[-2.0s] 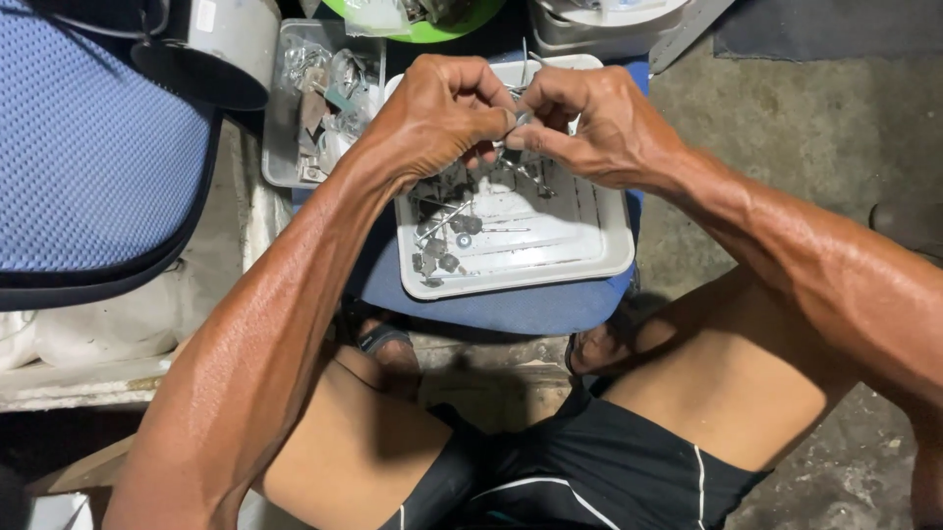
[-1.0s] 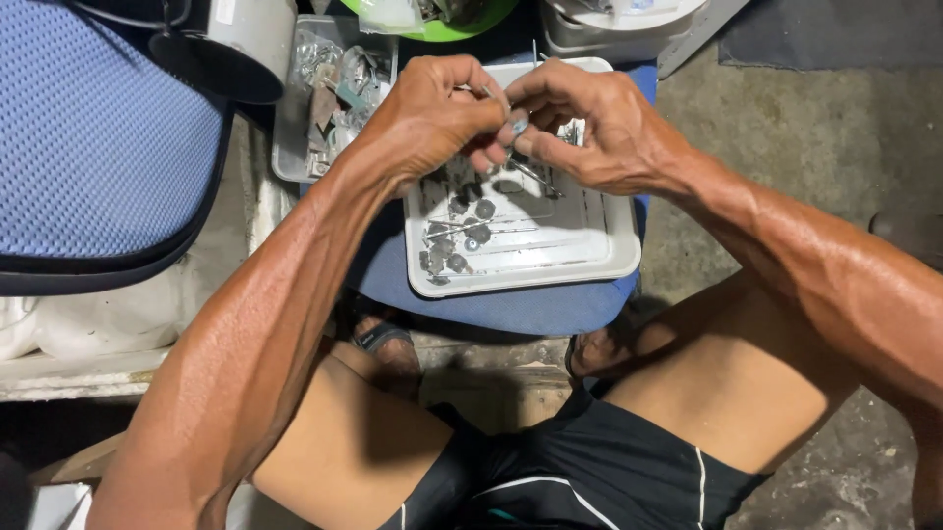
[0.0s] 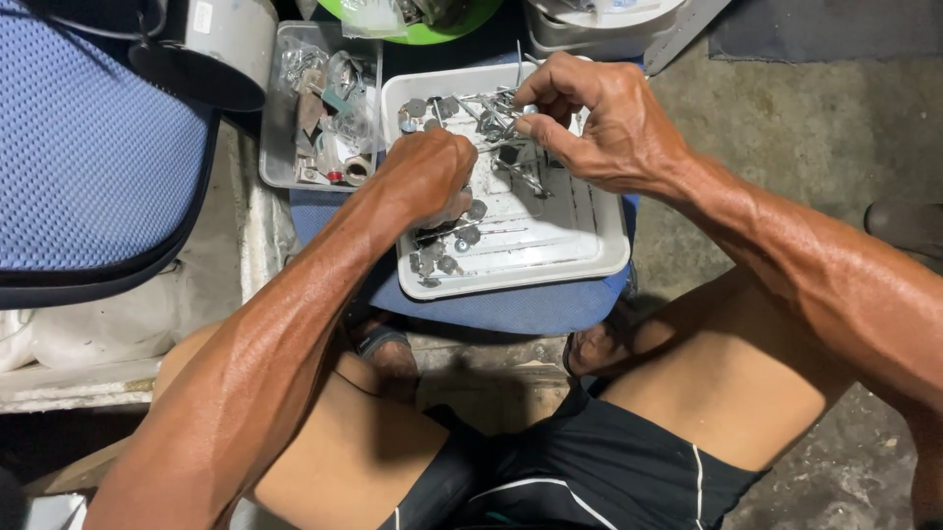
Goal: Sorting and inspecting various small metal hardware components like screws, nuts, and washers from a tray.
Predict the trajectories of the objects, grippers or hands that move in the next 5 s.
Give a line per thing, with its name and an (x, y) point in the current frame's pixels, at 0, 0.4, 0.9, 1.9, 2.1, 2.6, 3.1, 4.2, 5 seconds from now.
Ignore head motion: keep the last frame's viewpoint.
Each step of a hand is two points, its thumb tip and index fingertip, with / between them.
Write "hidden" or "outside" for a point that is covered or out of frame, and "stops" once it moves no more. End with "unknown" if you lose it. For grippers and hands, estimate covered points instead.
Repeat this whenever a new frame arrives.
metal roofing nail: (526, 110) (522, 118) (523, 128) (521, 130) (516, 126) (516, 129) (541, 123) hidden hidden
left hand: (471, 204)/(450, 194) (469, 199)/(453, 183) (457, 168)/(481, 150) (477, 133)/(480, 125) (494, 126)/(496, 119) (489, 128)/(513, 132) (383, 156)/(418, 186) (442, 96)/(457, 89) (438, 92)/(433, 96)
right hand: (524, 117)/(523, 104) (522, 122)/(518, 112) (516, 138)/(517, 126) (515, 137)/(516, 128) (515, 137)/(515, 110) (513, 127)/(544, 127) (556, 116)/(548, 124) (480, 147)/(492, 153) (517, 84)/(519, 91)

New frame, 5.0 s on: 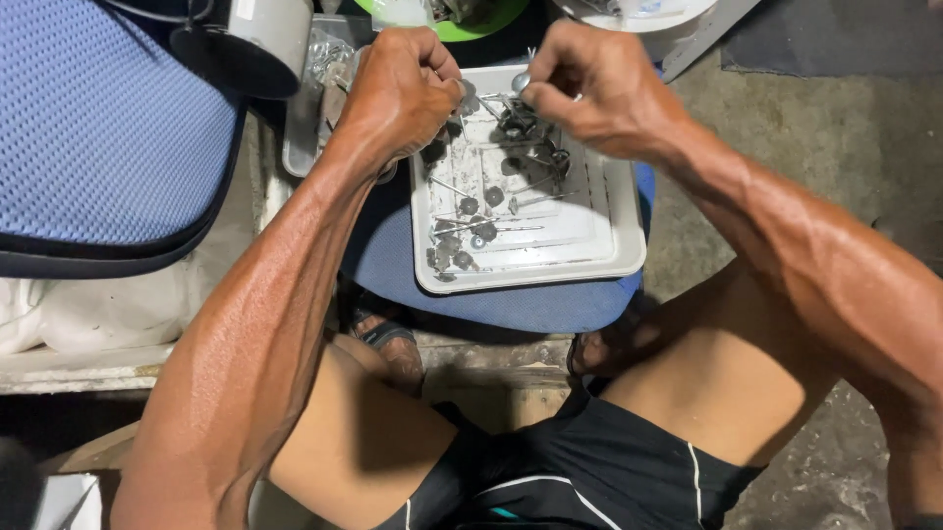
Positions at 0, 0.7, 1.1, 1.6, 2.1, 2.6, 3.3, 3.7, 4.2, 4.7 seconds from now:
metal roofing nail: (522, 84) (535, 76) (509, 87) (544, 103) hidden hidden hidden hidden hidden hidden
left hand: (459, 88)/(455, 92) (511, 99)/(510, 95) (505, 85)/(511, 78) (465, 88)/(475, 95) (405, 109)/(427, 122) (424, 104)/(443, 139) (515, 119)/(508, 146) (464, 99)/(465, 108) (469, 117)/(485, 121) (480, 171)/(518, 112)
right hand: (539, 84)/(541, 90) (542, 64)/(538, 47) (521, 89)/(505, 62) (549, 102)/(554, 101) (561, 114)/(567, 101) (552, 138)/(552, 123) (532, 124)/(529, 125) (554, 146)/(538, 107) (549, 213)/(536, 218) (564, 134)/(567, 117)

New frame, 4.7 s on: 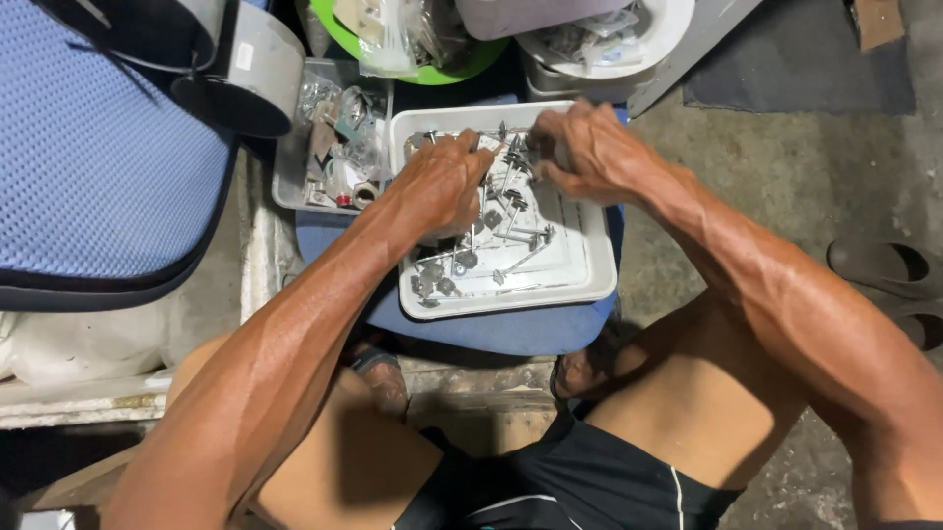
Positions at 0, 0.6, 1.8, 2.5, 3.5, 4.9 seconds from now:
metal roofing nail: hidden hidden (560, 127) (541, 141) (522, 152) (548, 162)
left hand: (463, 201)/(498, 147) (482, 170)/(470, 200) (528, 136)/(535, 135) (535, 144)/(540, 126) (496, 174)/(504, 166) (507, 157)/(496, 150)
right hand: (542, 167)/(544, 152) (525, 139)/(526, 117) (572, 123)/(570, 121) (545, 149)/(551, 134) (553, 165)/(543, 151) (574, 167)/(583, 168)

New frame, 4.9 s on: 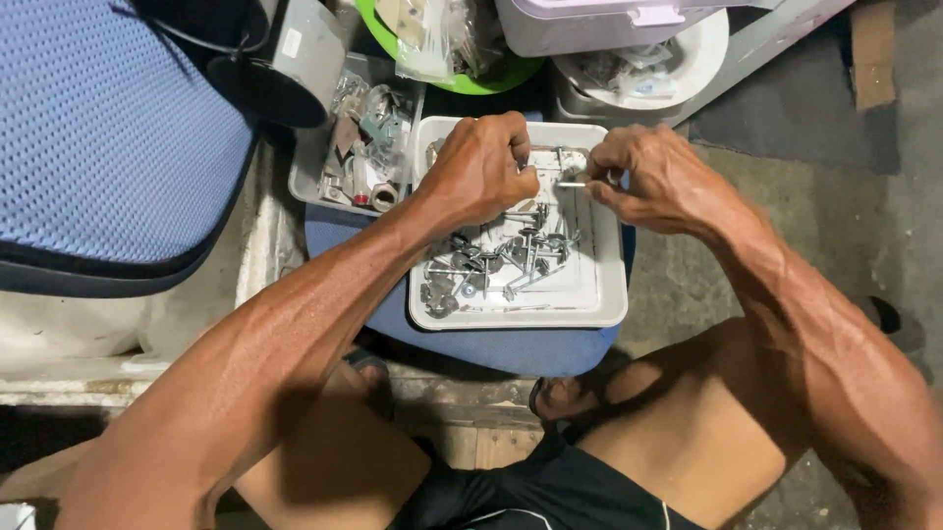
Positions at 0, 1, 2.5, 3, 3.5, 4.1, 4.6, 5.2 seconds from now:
metal roofing nail: hidden hidden hidden hidden (559, 161) (567, 150) (567, 149) (583, 162)
dark gray washer: hidden hidden hidden hidden (538, 138) (547, 142) (561, 150) hidden
left hand: (533, 174)/(522, 166) (549, 166)/(543, 184) (576, 173)/(558, 173) (457, 179)/(472, 197) (532, 138)/(531, 140) (544, 153)/(545, 148) (542, 149)/(551, 158) (487, 158)/(507, 164)
right hand: (598, 193)/(607, 194) (592, 148)/(587, 142) (573, 168)/(585, 160) (592, 161)/(592, 153) (564, 169)/(564, 171) (584, 145)/(586, 156) (586, 148)/(586, 145) (594, 156)/(590, 154)

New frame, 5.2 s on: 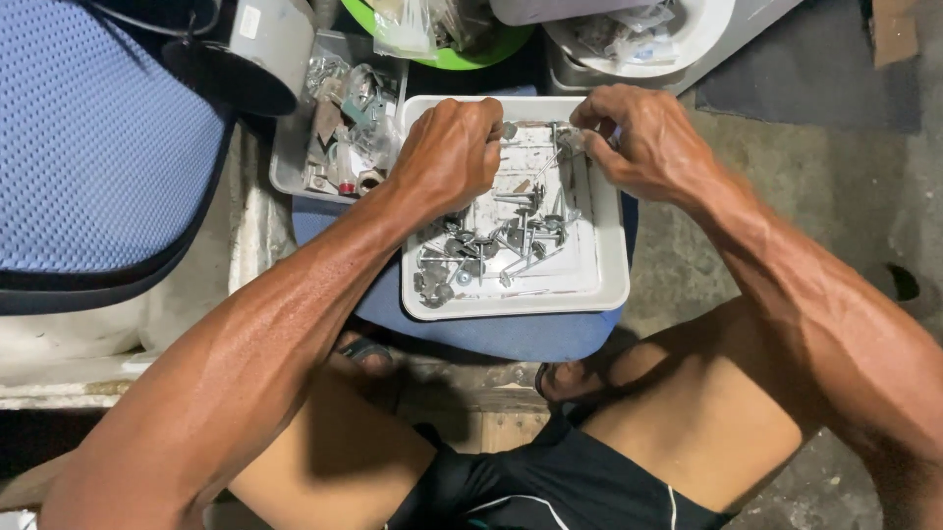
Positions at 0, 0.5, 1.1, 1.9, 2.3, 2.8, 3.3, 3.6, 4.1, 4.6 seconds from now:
metal roofing nail: hidden hidden hidden (571, 151) (564, 140) (552, 154) (565, 161) hidden hidden hidden
metal roofing nail: hidden hidden hidden hidden hidden hidden hidden hidden (561, 192) (566, 166)
left hand: (475, 138)/(496, 143) (481, 179)/(470, 180) (489, 190)/(486, 191) (547, 172)/(540, 181) (529, 166)/(517, 185) (533, 158)/(522, 178) (502, 139)/(512, 142) (505, 155)/(500, 155) (529, 198)/(534, 204) (541, 164)/(525, 191)
right hand: (588, 130)/(583, 128) (564, 187)/(560, 175) (557, 221)/(555, 227) (581, 140)/(568, 147) (579, 146)/(570, 134) (568, 146)/(568, 160) (584, 158)/(588, 156) (563, 262)/(550, 227) (581, 202)/(581, 190) (597, 168)/(592, 159)

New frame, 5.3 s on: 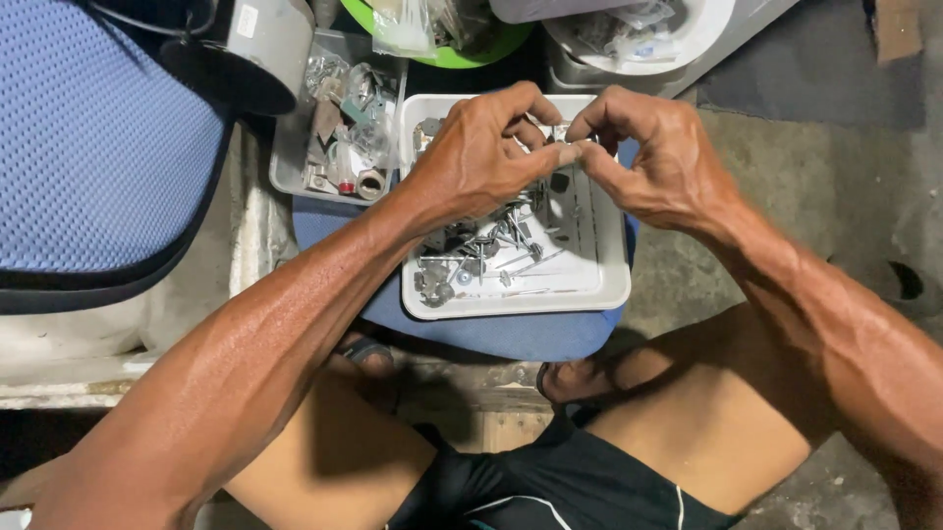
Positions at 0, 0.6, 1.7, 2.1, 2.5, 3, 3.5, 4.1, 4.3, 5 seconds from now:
metal roofing nail: hidden hidden hidden hidden hidden hidden hidden hidden (529, 183) (550, 172)
left hand: (570, 148)/(548, 148) (511, 140)/(499, 129) (535, 168)/(530, 182) (531, 166)/(532, 184) (541, 168)/(533, 169) (491, 143)/(490, 139) (485, 147)/(476, 161) (498, 182)/(493, 185) (511, 187)/(517, 168) (529, 173)/(547, 162)
right hand: (581, 139)/(579, 138) (552, 259)/(531, 237) (571, 171)/(573, 152) (561, 166)/(557, 153) (574, 158)/(576, 159) (538, 218)/(522, 196) (533, 215)/(534, 212) (527, 218)/(524, 200) (552, 189)/(548, 186) (553, 175)/(552, 166)

